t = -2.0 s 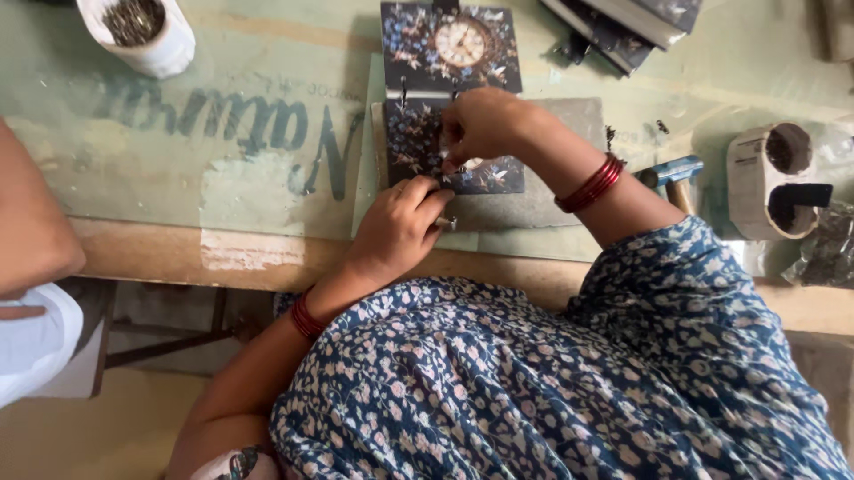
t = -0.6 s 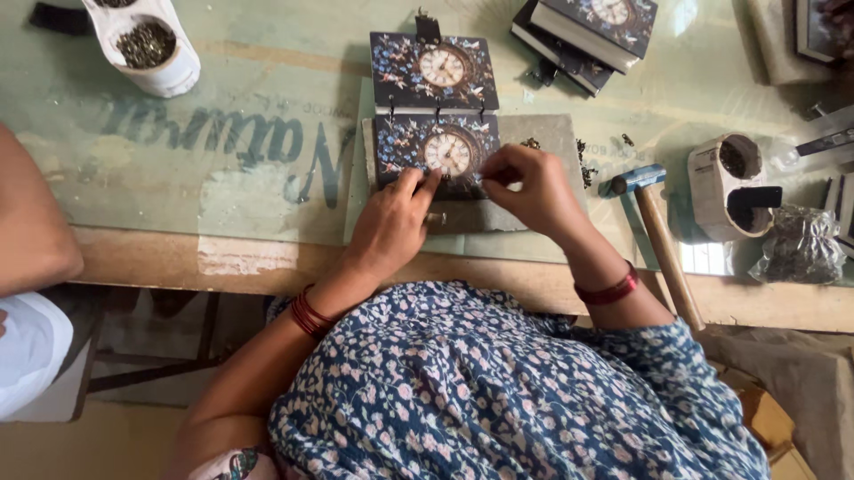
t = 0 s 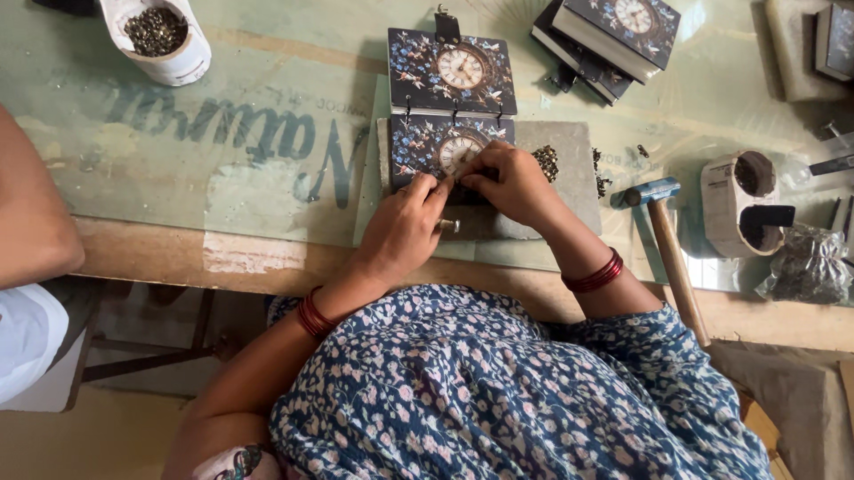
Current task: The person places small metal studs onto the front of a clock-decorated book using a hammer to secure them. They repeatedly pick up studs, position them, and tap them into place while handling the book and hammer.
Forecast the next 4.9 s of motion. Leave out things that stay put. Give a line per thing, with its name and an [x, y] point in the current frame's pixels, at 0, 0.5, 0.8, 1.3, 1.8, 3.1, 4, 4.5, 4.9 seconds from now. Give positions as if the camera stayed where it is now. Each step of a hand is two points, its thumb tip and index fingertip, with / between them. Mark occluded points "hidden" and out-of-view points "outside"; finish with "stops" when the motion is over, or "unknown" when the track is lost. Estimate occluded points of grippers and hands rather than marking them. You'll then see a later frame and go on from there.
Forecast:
blue-headed hammer with wooden handle: [670, 247] [670, 247] [670, 247] [683, 215] [679, 217] [660, 219] [675, 194] [688, 189] [611, 182]
small metal punch: [448, 225] [411, 167] [440, 139] [449, 146] [464, 149] [472, 151] [466, 148] [473, 152] [465, 158]
left hand: [441, 219]/[447, 181] [424, 177]/[440, 160] [453, 146]/[458, 124] [465, 157]/[469, 138] [475, 161]/[472, 154] [484, 164]/[484, 158] [480, 161]/[477, 163] [480, 165]/[478, 159] [476, 166]/[471, 163]
right hand: [469, 184]/[468, 174] [464, 175]/[473, 159] [522, 182]/[524, 176] [669, 218]/[675, 211] [664, 222]/[681, 208] [617, 228]/[630, 205] [610, 206]/[636, 186] [593, 195]/[624, 174] [539, 188]/[553, 155]

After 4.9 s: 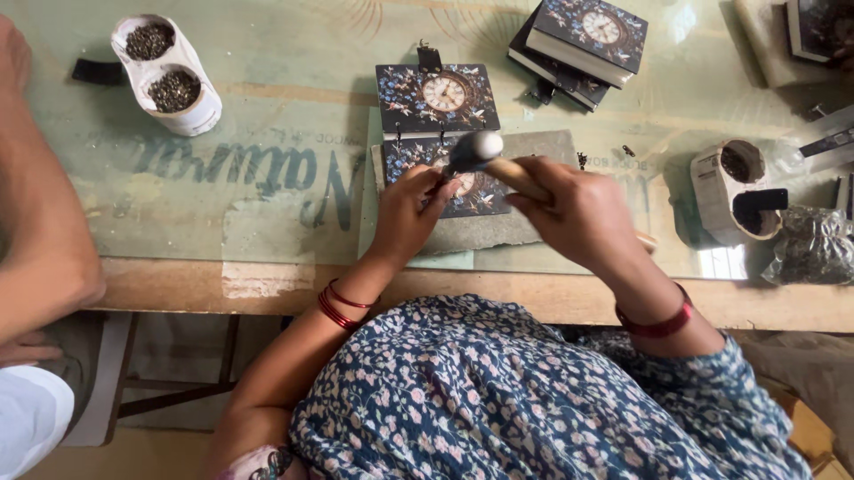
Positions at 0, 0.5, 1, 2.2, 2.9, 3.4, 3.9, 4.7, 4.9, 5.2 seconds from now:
dark floral book with clock cover: [442, 136] [442, 136] [442, 136] [436, 144] [416, 149] [401, 122] [407, 137] [428, 144] [465, 125] [448, 167]
blue-headed hammer with wooden handle: [523, 180] [597, 190] [538, 188] [628, 235] stops
small metal punch: [444, 177] [452, 176] [463, 179] hidden hidden [440, 162] [364, 124] [330, 165] [319, 177] [317, 189]
left hand: [455, 184]/[451, 182] [463, 185]/[461, 181] [467, 189]/[466, 185] outside outside [449, 182]/[455, 167] [389, 140]/[367, 102] [409, 179]/[404, 203] [348, 167]/[365, 162] [343, 179]/[354, 178]
right hand: [511, 199]/[520, 167] [581, 213]/[600, 185] [536, 218]/[546, 182] [481, 158]/[500, 143] [458, 170]/[479, 152] [465, 154]/[478, 149] [456, 127]/[469, 112] [479, 190]/[507, 122] [502, 174]/[506, 127] [483, 192]/[471, 155]

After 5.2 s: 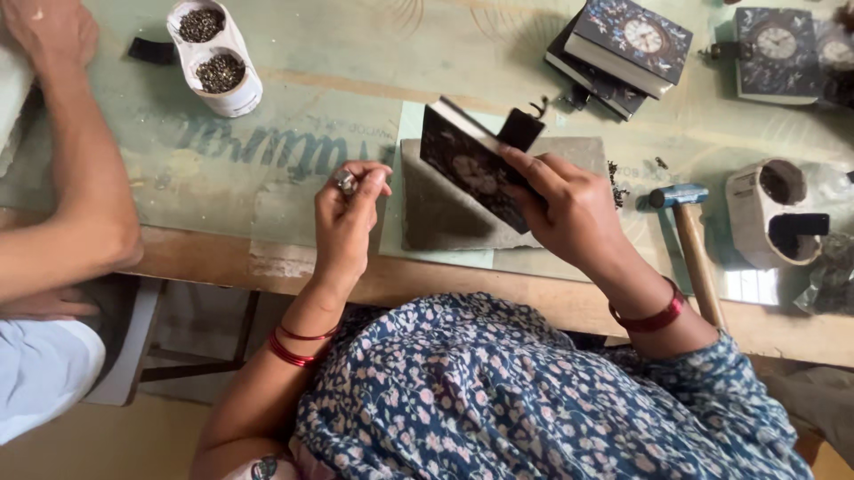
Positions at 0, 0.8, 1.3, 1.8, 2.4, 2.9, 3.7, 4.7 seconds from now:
dark floral book with clock cover: [480, 163] [466, 305] [460, 300] [455, 302] [437, 315] outside hidden outside
small metal punch: [347, 183] [399, 247] [396, 247] [398, 242] [361, 252] hidden hidden hidden
left hand: [373, 173]/[383, 173] [441, 277]/[450, 254] [439, 265]/[448, 249] [438, 263]/[444, 245] [387, 259]/[400, 244] outside outside outside
right hand: [511, 191]/[503, 153] [523, 288]/[498, 246] [491, 299]/[482, 260] [491, 295]/[480, 259] [448, 291]/[448, 224] [403, 273]/[391, 260] [382, 272]/[374, 261] [364, 228]/[341, 219]

